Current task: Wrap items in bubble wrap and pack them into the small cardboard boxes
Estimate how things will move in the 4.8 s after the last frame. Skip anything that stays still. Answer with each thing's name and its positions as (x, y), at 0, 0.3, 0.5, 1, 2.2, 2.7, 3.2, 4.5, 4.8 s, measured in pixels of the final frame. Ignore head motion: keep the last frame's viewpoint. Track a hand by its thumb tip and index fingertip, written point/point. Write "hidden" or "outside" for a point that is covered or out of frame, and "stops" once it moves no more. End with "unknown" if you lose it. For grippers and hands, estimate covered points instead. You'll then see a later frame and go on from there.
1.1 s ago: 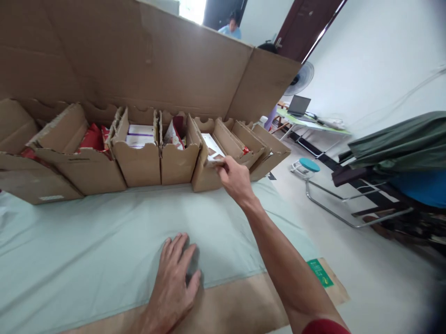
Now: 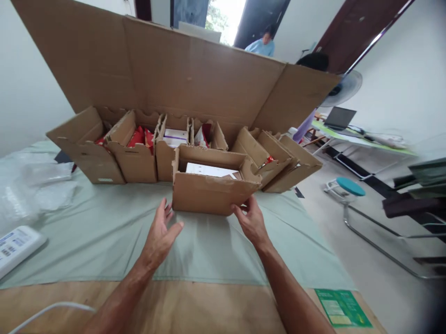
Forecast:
long bubble wrap sheet: hidden hidden hidden hidden (200, 231) (208, 245) (200, 248) (201, 269) (202, 264)
left hand: (179, 218)/(164, 198) (171, 245)/(170, 219) (159, 264)/(163, 241) (169, 261)/(166, 230) (182, 242)/(175, 217) (192, 252)/(196, 233) (129, 248)/(138, 246) (137, 238)/(143, 228) (156, 243)/(157, 219)
right hand: (231, 202)/(236, 193) (230, 223)/(231, 219) (194, 232)/(194, 231) (44, 213)/(25, 197) (209, 225)/(211, 237) (213, 234)/(214, 238) (261, 237)/(264, 240) (242, 226)/(241, 229) (271, 236)/(268, 225)

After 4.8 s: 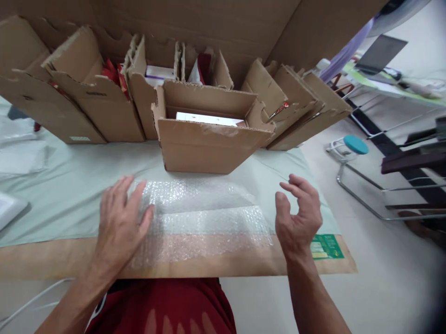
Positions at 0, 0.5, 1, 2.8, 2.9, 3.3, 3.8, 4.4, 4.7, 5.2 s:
long bubble wrap sheet: (201, 221) (193, 219) (192, 218) (193, 212) (192, 208) (190, 205) (189, 204) (189, 208) (186, 208) (163, 206)
left hand: (152, 203)/(149, 179) (173, 222)/(176, 200) (173, 221)/(176, 200) (129, 228)/(129, 231) (125, 223)/(124, 227) (123, 215)/(115, 197) (130, 211)/(120, 189) (119, 200)/(112, 183) (117, 186)/(123, 183) (135, 193)/(132, 177)
right hand: (279, 194)/(277, 182) (235, 204)/(235, 187) (234, 213)/(231, 199) (263, 234)/(251, 219) (262, 231)/(250, 220) (262, 207)/(259, 209) (254, 201)/(260, 190) (241, 222)/(244, 196) (215, 247)/(209, 236) (175, 241)/(178, 245)

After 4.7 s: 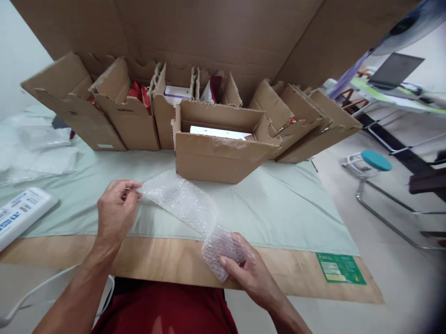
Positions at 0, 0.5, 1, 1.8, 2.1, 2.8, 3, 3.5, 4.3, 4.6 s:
long bubble wrap sheet: (195, 213) (173, 210) (167, 228) (154, 202) (155, 200) (149, 212) (148, 213) (145, 210) (144, 210) (143, 205)
left hand: (134, 189)/(139, 187) (149, 197)/(147, 182) (144, 225)/(162, 213) (145, 230)/(151, 217) (149, 239)/(149, 228) (140, 233)/(144, 230) (140, 234)/(146, 233) (138, 233)/(142, 224) (137, 212)/(135, 203) (131, 226)/(121, 208)
right hand: (222, 255)/(216, 244) (183, 245)/(186, 250) (174, 284)/(175, 290) (174, 231)/(164, 222) (170, 230)/(161, 224) (168, 230)/(162, 224) (167, 240)/(159, 230) (160, 224)/(157, 212) (157, 223)/(150, 217) (156, 207)/(151, 201)

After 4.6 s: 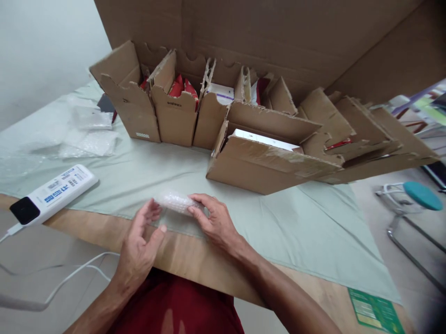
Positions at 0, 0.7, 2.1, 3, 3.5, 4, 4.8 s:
small cardboard box with white carton: (265, 153) (265, 153) (265, 153) (268, 157) (279, 153) (272, 160) (278, 176)
long bubble wrap sheet: (176, 202) (219, 227) (249, 113) (236, 141) (231, 138) (231, 138) (207, 170)
left hand: (165, 221)/(154, 200) (204, 235)/(209, 199) (226, 153)/(240, 134) (220, 157)/(231, 154) (219, 147)/(210, 132) (217, 134)/(233, 132) (176, 156)/(205, 148)
right hand: (189, 207)/(184, 200) (215, 251)/(209, 212) (262, 109)/(253, 109) (245, 139)/(224, 136) (300, 121)/(279, 117) (304, 182)/(303, 163) (310, 207)/(310, 186)

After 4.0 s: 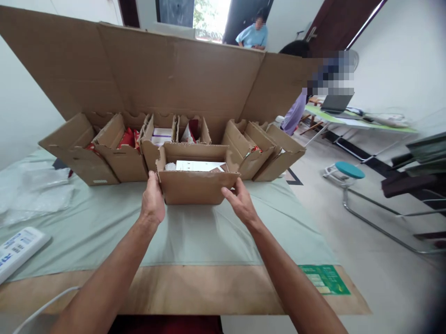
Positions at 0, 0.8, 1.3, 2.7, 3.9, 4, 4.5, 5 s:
small cardboard box with white carton: (197, 177) (179, 189) (162, 183) (235, 182) (230, 155) (230, 154) (216, 146) (216, 146)
small cardboard box with dark red pouch: (193, 131) (193, 131) (193, 131) (193, 131) (193, 131) (193, 131) (193, 131) (191, 150)
long bubble wrap sheet: (171, 167) (144, 197) (127, 190) (230, 194) hidden hidden hidden hidden
left hand: (153, 168)/(168, 163) (102, 194)/(134, 182) (96, 196)/(122, 181) (235, 236)/(229, 213) (239, 173)/(235, 169) (239, 174)/(235, 170) (214, 225)/(215, 214) (201, 228)/(204, 222)
right hand: (223, 187)/(224, 173) (216, 204)/(217, 190) (210, 215)/(215, 194) (244, 171)/(236, 166) (246, 181)/(236, 182) (246, 182)/(237, 182) (232, 185)/(230, 187) (193, 153)/(189, 147)

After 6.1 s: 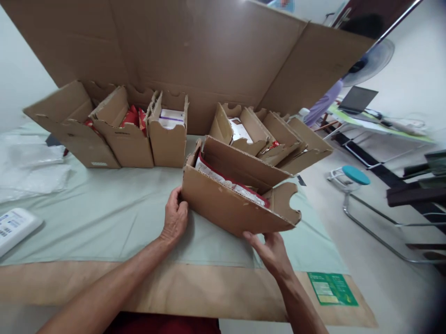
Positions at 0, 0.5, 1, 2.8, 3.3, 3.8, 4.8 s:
small cardboard box with dark red pouch: (237, 190) (204, 169) (205, 165) (205, 159) stops
short bubble wrap sheet: (38, 155) (38, 155) (38, 155) (38, 155) outside (188, 224) (197, 217)
left hand: (185, 202)/(188, 190) (173, 199)/(164, 183) (174, 197)/(165, 178) unknown
right hand: (244, 229)/(246, 222) (222, 194)/(222, 182) (218, 193)/(222, 188) (41, 174)/(26, 167) outside (195, 196)/(188, 195) (197, 222)/(196, 222)

